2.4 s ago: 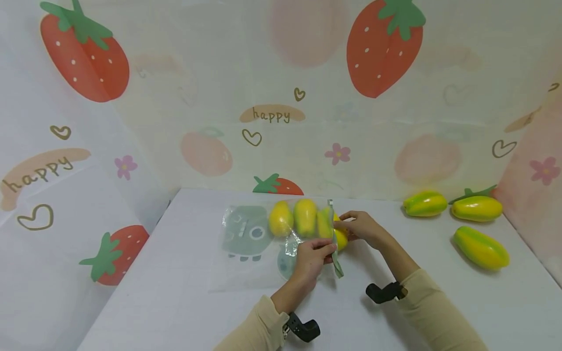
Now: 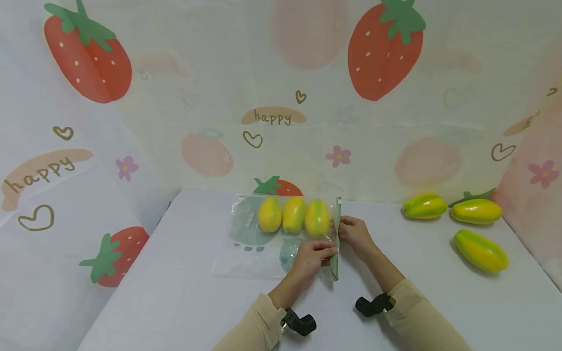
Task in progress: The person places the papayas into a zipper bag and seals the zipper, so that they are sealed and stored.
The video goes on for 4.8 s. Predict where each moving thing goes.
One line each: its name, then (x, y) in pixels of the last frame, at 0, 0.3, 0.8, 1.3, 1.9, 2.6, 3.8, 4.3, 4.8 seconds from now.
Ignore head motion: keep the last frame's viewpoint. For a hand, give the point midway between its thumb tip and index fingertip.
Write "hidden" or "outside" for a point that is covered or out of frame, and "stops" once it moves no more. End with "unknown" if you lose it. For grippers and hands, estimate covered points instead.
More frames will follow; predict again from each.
right hand: (327, 219) (325, 223) (340, 218) (366, 214) (406, 215) (438, 222) unknown

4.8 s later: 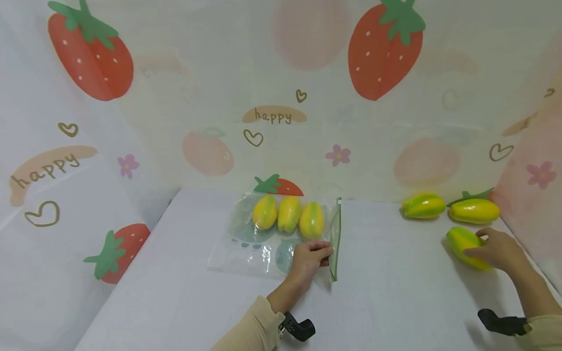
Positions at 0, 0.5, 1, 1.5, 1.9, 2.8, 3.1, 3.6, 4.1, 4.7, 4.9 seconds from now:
yellow-green papaya: (468, 248) (438, 244) (416, 242) (390, 237) (375, 234) (347, 235) (339, 233) (331, 225) (326, 220) (317, 220) (317, 220)
right hand: (456, 240) (429, 236) (405, 234) (382, 229) (367, 226) (337, 225) (333, 225) (331, 220) (330, 219) (326, 222) (330, 221)

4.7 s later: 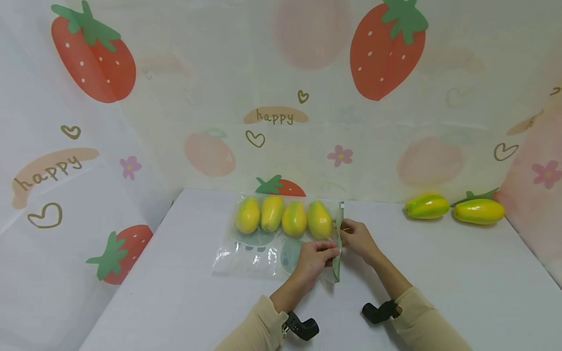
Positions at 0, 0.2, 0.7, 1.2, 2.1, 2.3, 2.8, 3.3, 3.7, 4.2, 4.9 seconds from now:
yellow-green papaya: (428, 207) (428, 207) (428, 207) (428, 207) (425, 208) (425, 209) (425, 209) (423, 211) (417, 216) (401, 229) (373, 244)
right hand: (328, 223) (333, 221) (358, 213) (388, 201) (408, 202) (409, 202) (412, 205) (411, 207) (404, 211) (391, 222) (365, 234)

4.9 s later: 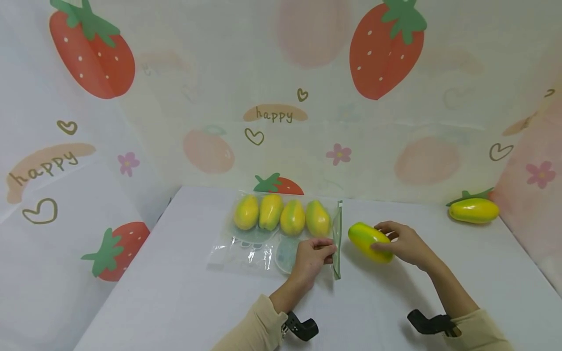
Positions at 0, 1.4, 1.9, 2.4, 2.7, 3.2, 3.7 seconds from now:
yellow-green papaya: (371, 242) (334, 251) (311, 245) (302, 246) stops
right hand: (363, 233) (335, 240) (330, 241) (330, 243) (343, 236) (373, 219) (406, 204)

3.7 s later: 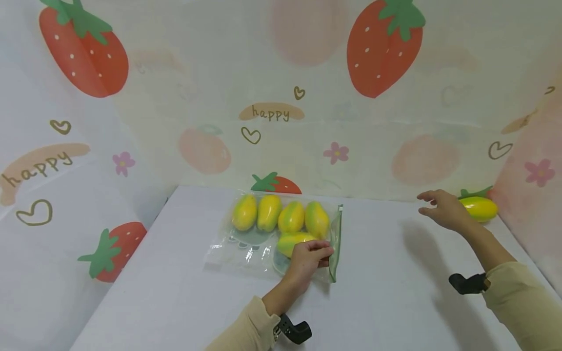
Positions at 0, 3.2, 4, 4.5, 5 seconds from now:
yellow-green papaya: (476, 209) (468, 213) (436, 233) (405, 240) (380, 243)
right hand: (405, 203) (456, 214) (424, 227) (395, 234) (372, 237)

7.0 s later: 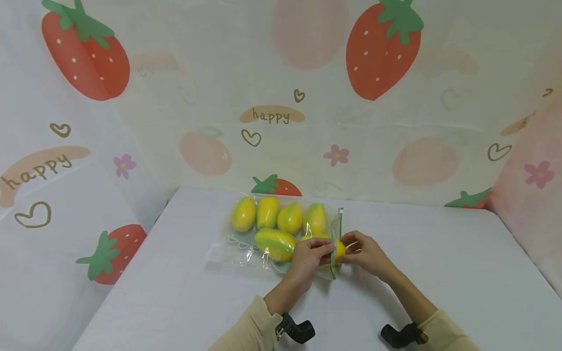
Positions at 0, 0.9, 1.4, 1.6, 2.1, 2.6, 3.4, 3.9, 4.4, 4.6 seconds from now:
yellow-green papaya: (323, 249) (300, 248) stops
left hand: (328, 239) (329, 240) (331, 242) (331, 242) (332, 244) (332, 246) (332, 268) (339, 271) (347, 220) (340, 201)
right hand: (332, 245) (330, 244) (338, 232) (341, 227) (343, 216) (335, 211) (332, 209) (331, 208) stops

